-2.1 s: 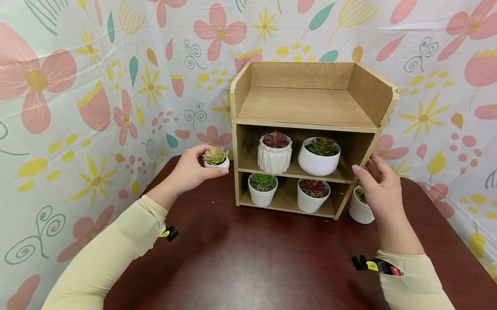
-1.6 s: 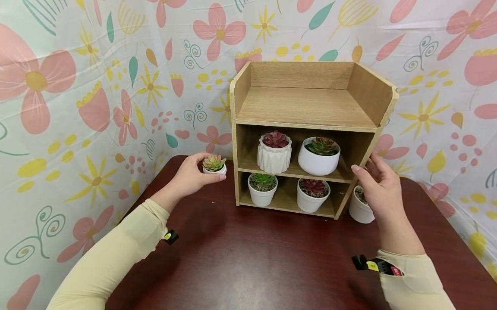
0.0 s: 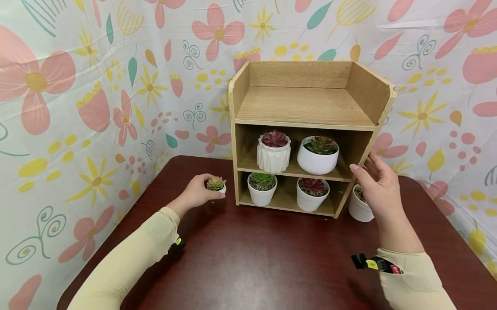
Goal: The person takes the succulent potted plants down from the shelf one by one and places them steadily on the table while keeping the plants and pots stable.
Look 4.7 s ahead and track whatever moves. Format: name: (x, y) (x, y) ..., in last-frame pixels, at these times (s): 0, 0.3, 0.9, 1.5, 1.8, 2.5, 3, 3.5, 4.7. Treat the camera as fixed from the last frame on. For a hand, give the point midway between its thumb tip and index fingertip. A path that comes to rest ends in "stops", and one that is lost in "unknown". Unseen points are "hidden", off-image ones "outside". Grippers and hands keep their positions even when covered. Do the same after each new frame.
small white pot with yellow-green succulent: (216, 188) (217, 192) (218, 194) (218, 196) (217, 196) (217, 197) (217, 197) (217, 197) (217, 201)
left hand: (229, 188) (229, 192) (229, 195) (228, 198) (228, 199) (227, 199) (227, 199) (229, 198) (234, 171)
right hand: (364, 155) (363, 155) (364, 155) (364, 156) (364, 155) (364, 155) (364, 155) (364, 155) (375, 161)

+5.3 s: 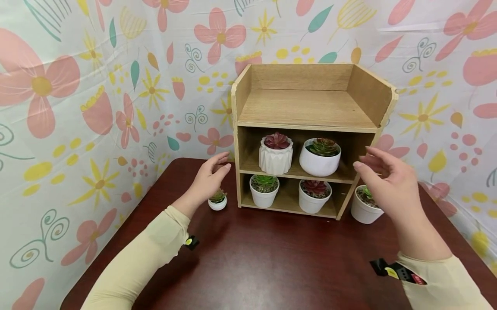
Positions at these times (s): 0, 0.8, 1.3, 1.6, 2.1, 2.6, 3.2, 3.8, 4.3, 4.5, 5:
left hand: (237, 158) (243, 152) stops
right hand: (368, 156) (341, 151) (333, 150) (332, 150) (329, 151) (328, 152) (327, 152) stops

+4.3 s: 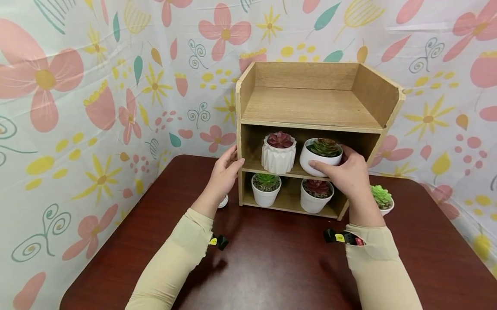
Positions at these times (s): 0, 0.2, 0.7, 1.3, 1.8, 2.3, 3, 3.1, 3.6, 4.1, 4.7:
round white bowl pot with green-red succulent: (322, 158) (320, 157) (319, 157) (320, 158) (322, 159) (326, 159) (331, 161) (333, 162) (340, 163) (344, 164) (353, 168)
right hand: (329, 153) (329, 152) (327, 151) (328, 153) (330, 153) (334, 154) (342, 156) (343, 156) (351, 158) (356, 159) (365, 163)

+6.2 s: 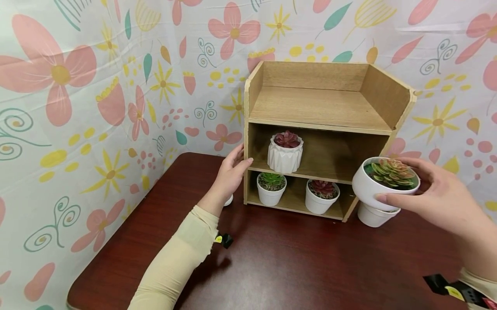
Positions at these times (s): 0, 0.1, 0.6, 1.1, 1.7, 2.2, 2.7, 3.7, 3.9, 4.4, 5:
round white bowl pot with green-red succulent: (385, 183) (387, 184) (397, 187) (410, 192) (428, 197) (436, 199) (443, 200) (439, 200) (437, 201) (434, 206) (430, 209)
right hand: (395, 179) (397, 180) (406, 183) (419, 186) (438, 186) (444, 190) (452, 192) (455, 193) (455, 194) (451, 198) (439, 204)

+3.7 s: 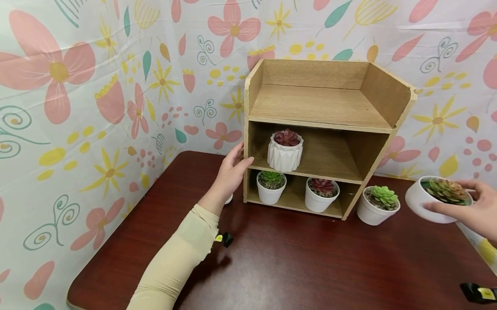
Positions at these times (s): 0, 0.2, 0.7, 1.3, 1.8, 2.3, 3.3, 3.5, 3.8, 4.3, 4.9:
round white bowl pot with green-red succulent: (438, 199) (436, 200) (432, 203) (428, 207) (426, 209) (422, 211) (416, 214) (415, 214) stops
right hand: (455, 192) (454, 193) (450, 197) (438, 202) (434, 206) (430, 211) (423, 216) stops

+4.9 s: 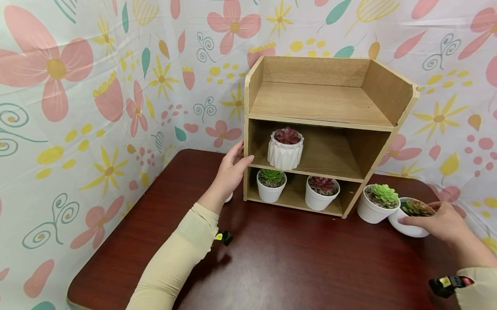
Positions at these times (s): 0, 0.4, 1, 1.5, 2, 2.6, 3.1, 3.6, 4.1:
right hand: (424, 213) (422, 215) (425, 214) (426, 212) (436, 204) (433, 186) (411, 176) (393, 167) (382, 161)

